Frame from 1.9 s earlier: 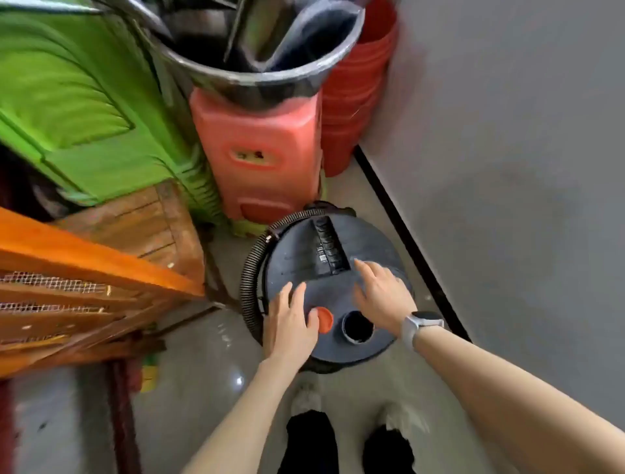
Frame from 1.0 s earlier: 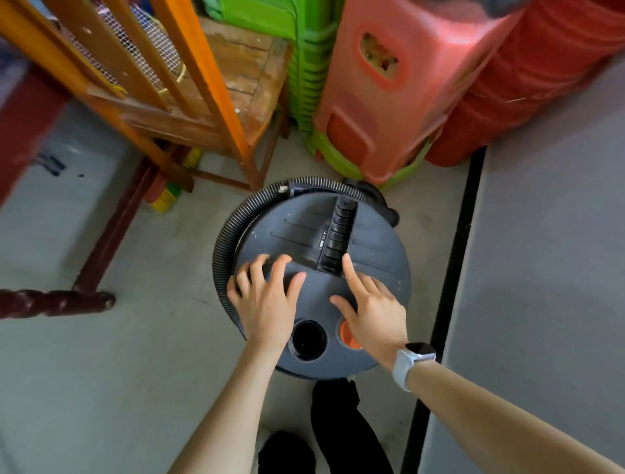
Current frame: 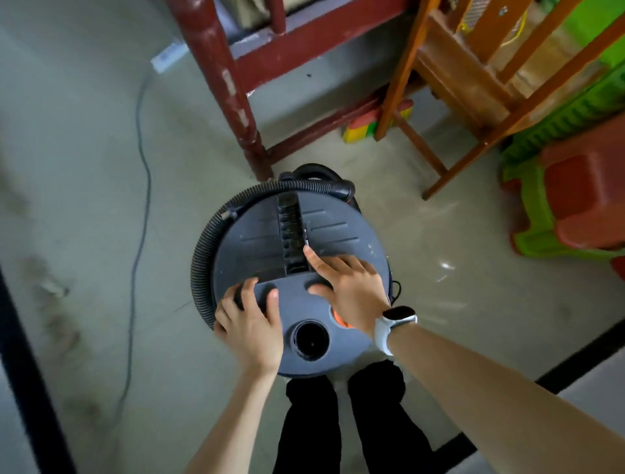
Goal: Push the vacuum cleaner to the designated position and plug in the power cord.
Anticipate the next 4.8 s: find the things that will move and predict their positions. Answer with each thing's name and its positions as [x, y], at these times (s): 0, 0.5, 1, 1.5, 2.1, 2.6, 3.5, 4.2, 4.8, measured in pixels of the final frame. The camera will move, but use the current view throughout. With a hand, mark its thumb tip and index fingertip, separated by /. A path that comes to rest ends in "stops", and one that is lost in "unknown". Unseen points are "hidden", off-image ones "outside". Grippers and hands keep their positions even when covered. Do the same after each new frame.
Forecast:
gray canister vacuum cleaner: [301, 280] [199, 271] [137, 203] [100, 123] [63, 64] [48, 42] [39, 40] [43, 53] [43, 53]
black power cord with plug: hidden hidden hidden hidden hidden hidden [71, 29] outside outside
black ribbed vacuum hose with nozzle: [207, 244] [91, 276] [31, 221] [1, 137] outside [5, 23] stops
left hand: [271, 291]/[252, 283] [138, 289]/[128, 290] [47, 199]/[48, 200] outside/[4, 96] outside outside [30, 48]/[18, 28] outside outside
right hand: [310, 285]/[306, 251] [178, 267]/[181, 239] [81, 181]/[104, 163] [38, 77]/[51, 59] outside outside [77, 27]/[63, 14] outside outside

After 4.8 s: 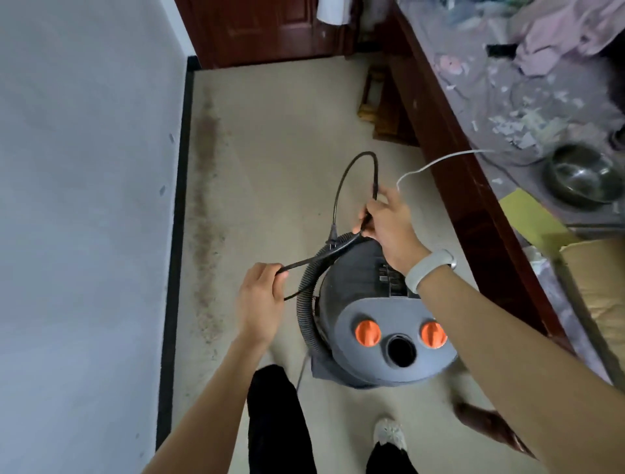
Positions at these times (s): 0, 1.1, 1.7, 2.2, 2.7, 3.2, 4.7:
black power cord with plug: [342, 244] [420, 157] [447, 259] [368, 163] [365, 102] [399, 93] [365, 143]
left hand: [284, 271]/[284, 272] [418, 111]/[431, 110] [476, 225]/[491, 246] [405, 165]/[417, 181] [387, 104]/[375, 112] [427, 97]/[420, 95] [383, 118]/[376, 121]
right hand: [371, 205]/[366, 187] [454, 195]/[451, 184] [402, 296]/[419, 286] [350, 160]/[364, 166] [352, 94]/[365, 98] [375, 109]/[375, 117] [346, 154]/[349, 164]

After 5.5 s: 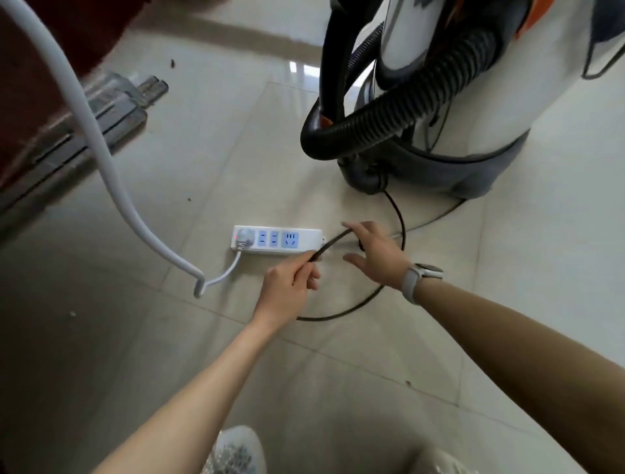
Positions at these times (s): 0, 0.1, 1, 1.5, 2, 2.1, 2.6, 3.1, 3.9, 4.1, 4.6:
black power cord with plug: [347, 239] [344, 238] [301, 256] [315, 252] [330, 233] [330, 239] [315, 241] [310, 246] [306, 248] [304, 244] [422, 332]
left hand: [304, 262]/[322, 258] [301, 258]/[317, 252] [262, 248]/[259, 225] [273, 249]/[269, 225] [273, 249]/[270, 226] [272, 248]/[270, 225] [272, 248]/[269, 224] [273, 248]/[269, 224] [272, 246]/[268, 222] [272, 245]/[268, 221] [419, 93]/[396, 62]
right hand: [346, 254]/[344, 224] [347, 245]/[347, 239] [303, 227]/[294, 227] [313, 237]/[305, 233] [327, 230]/[324, 223] [325, 230]/[322, 228] [318, 225]/[314, 224] [299, 236]/[300, 235] [294, 236]/[295, 238] [290, 237]/[300, 224] [611, 112]/[574, 84]

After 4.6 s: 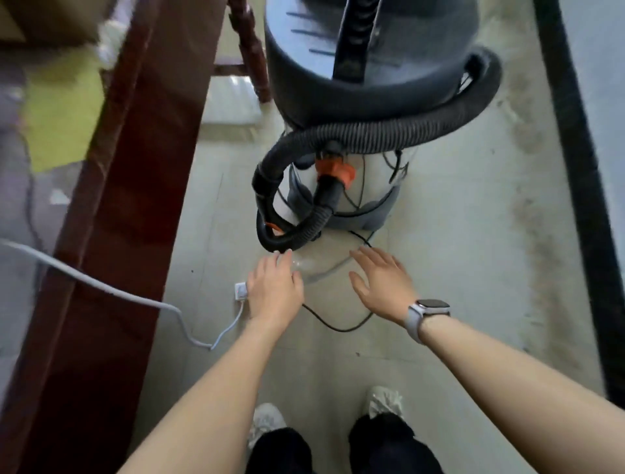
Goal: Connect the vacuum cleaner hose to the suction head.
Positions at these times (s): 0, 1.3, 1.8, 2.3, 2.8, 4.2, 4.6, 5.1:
gray canister vacuum cleaner: [366, 88] [358, 53] [357, 58] [362, 51] [372, 50] stops
black ribbed vacuum hose with nozzle: [386, 135] [386, 135] [420, 262] [407, 214] [399, 162] [330, 148] [293, 142] [293, 90]
left hand: [292, 270]/[284, 247] outside outside outside outside outside/[349, 11] outside unknown
right hand: [350, 269]/[350, 244] outside [429, 45]/[430, 77] outside outside outside outside outside

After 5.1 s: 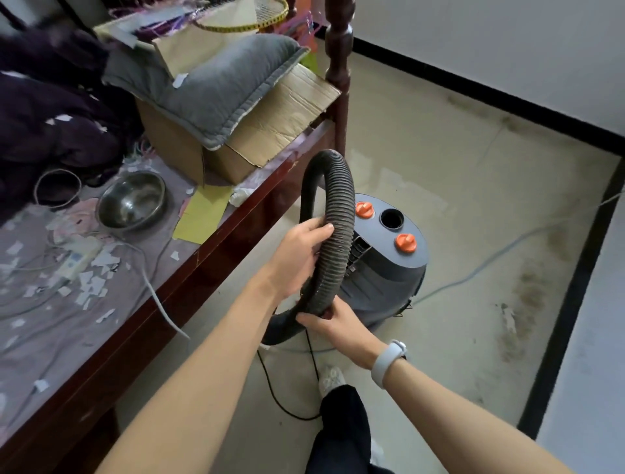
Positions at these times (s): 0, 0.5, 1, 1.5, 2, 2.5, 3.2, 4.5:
gray canister vacuum cleaner: [373, 264] [373, 264] [373, 264] [373, 264] [373, 264] [373, 264] [373, 264] [364, 254]
black ribbed vacuum hose with nozzle: [337, 230] [461, 378] [397, 377] [376, 373] [354, 433] [332, 432] [381, 415] [294, 263]
left hand: [332, 228]/[350, 222] [359, 410]/[355, 369] [339, 338]/[344, 278] [339, 357]/[328, 325] [356, 453]/[352, 415] [305, 461]/[311, 415] [394, 306]/[393, 305] [309, 260]/[302, 263]
right hand: [297, 316]/[301, 299] [435, 272]/[413, 282] [400, 391]/[408, 388] [411, 390]/[423, 372] [447, 428]/[440, 389] [433, 374]/[422, 378] [430, 340]/[442, 335] [361, 261]/[355, 235]

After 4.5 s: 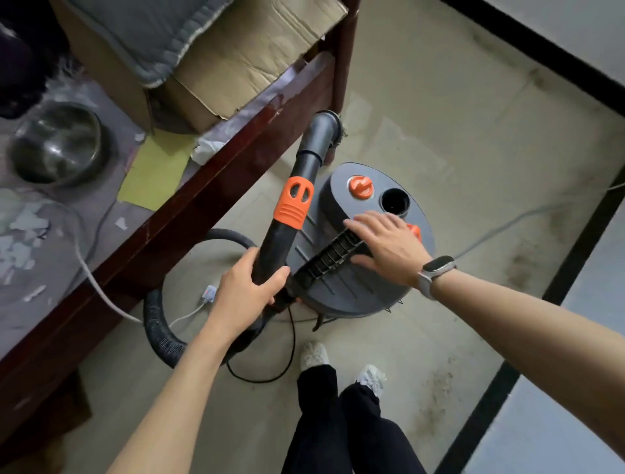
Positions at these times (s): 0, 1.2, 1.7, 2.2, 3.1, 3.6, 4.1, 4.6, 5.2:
gray canister vacuum cleaner: [356, 244] [388, 201] [437, 167] [466, 154] [443, 180] [432, 188] [395, 194] [393, 192] [402, 187]
black ribbed vacuum hose with nozzle: [264, 274] [318, 189] [379, 132] [438, 115] [420, 111] [441, 100] [441, 108] [436, 113] [441, 118]
left hand: [285, 267]/[275, 270] [335, 183]/[323, 189] [394, 131]/[378, 122] [458, 120]/[447, 107] [423, 153]/[390, 170] [422, 158]/[379, 176] [389, 163]/[350, 164] [383, 161]/[353, 163] [387, 162]/[379, 153]
right hand: [353, 260]/[349, 224] [359, 218]/[380, 195] [395, 153]/[416, 148] [487, 99]/[474, 85] [467, 116]/[460, 110] [486, 107]/[491, 106] [490, 124]/[496, 122] [471, 137]/[481, 133] [462, 127]/[469, 127]

